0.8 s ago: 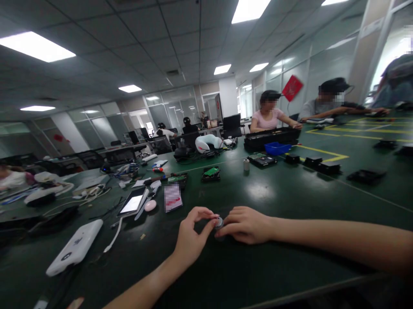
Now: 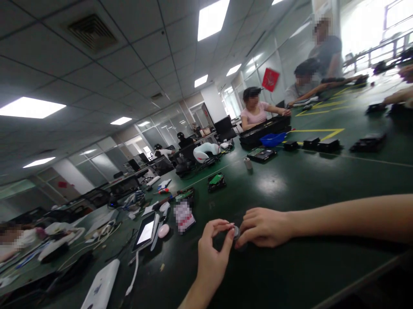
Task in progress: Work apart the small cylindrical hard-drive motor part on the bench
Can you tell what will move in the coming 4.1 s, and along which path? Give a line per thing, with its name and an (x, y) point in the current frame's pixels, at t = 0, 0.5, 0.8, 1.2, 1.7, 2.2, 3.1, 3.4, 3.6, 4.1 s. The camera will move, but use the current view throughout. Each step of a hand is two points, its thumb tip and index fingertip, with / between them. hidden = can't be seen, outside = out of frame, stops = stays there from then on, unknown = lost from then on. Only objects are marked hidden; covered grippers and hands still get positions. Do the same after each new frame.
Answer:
left hand: (232, 231)/(227, 224) (234, 228)/(225, 223) (221, 224)/(215, 221) (220, 238)/(219, 228) (228, 226)/(226, 223) (230, 226)/(226, 223) (231, 228)/(227, 219) (232, 230)/(224, 219) (230, 229)/(227, 226) (230, 230)/(224, 222)

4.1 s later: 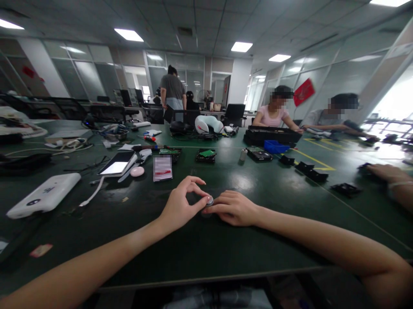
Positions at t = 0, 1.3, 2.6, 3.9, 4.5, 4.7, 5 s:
left hand: (209, 198)/(206, 188) (209, 196)/(208, 194) (190, 185)/(195, 179) (202, 197)/(205, 186) (207, 198)/(211, 193) (207, 199)/(213, 196) (211, 198)/(211, 195)

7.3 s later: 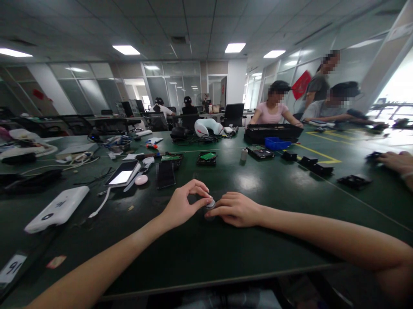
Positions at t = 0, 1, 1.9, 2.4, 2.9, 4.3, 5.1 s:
left hand: (212, 200)/(207, 192) (196, 194)/(188, 191) (205, 199)/(202, 202) (210, 200)/(208, 197) (212, 201)/(208, 197) (200, 200)/(197, 183) (209, 197)/(209, 196)

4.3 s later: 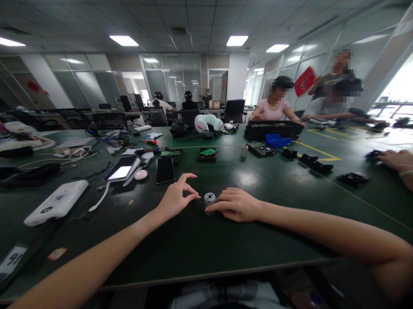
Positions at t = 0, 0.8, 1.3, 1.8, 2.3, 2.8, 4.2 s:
small silver cylindrical motor: (209, 202) (210, 203) (210, 203) (210, 191) (210, 187) stops
left hand: (200, 195)/(197, 178) (209, 192)/(209, 191) (210, 195)/(212, 191) (213, 183)/(210, 178) (213, 180)/(209, 175) (214, 179)/(209, 173) (212, 175)/(213, 176)
right hand: (222, 212)/(206, 210) (222, 212)/(207, 210) (222, 212)/(207, 210) (219, 207)/(205, 198) stops

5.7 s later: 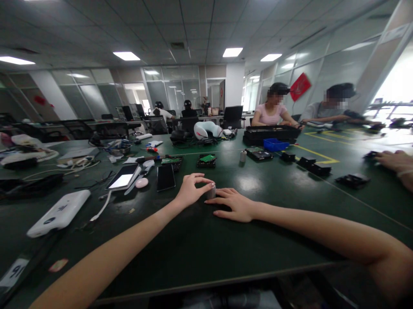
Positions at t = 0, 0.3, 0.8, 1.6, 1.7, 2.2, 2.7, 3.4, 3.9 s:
left hand: (213, 185)/(212, 182) (207, 177)/(207, 177) (198, 188)/(197, 182) (211, 182)/(211, 183) (212, 182)/(212, 183) (216, 199)/(222, 186) (215, 195)/(220, 182) (212, 198)/(208, 187) (212, 198)/(207, 186)

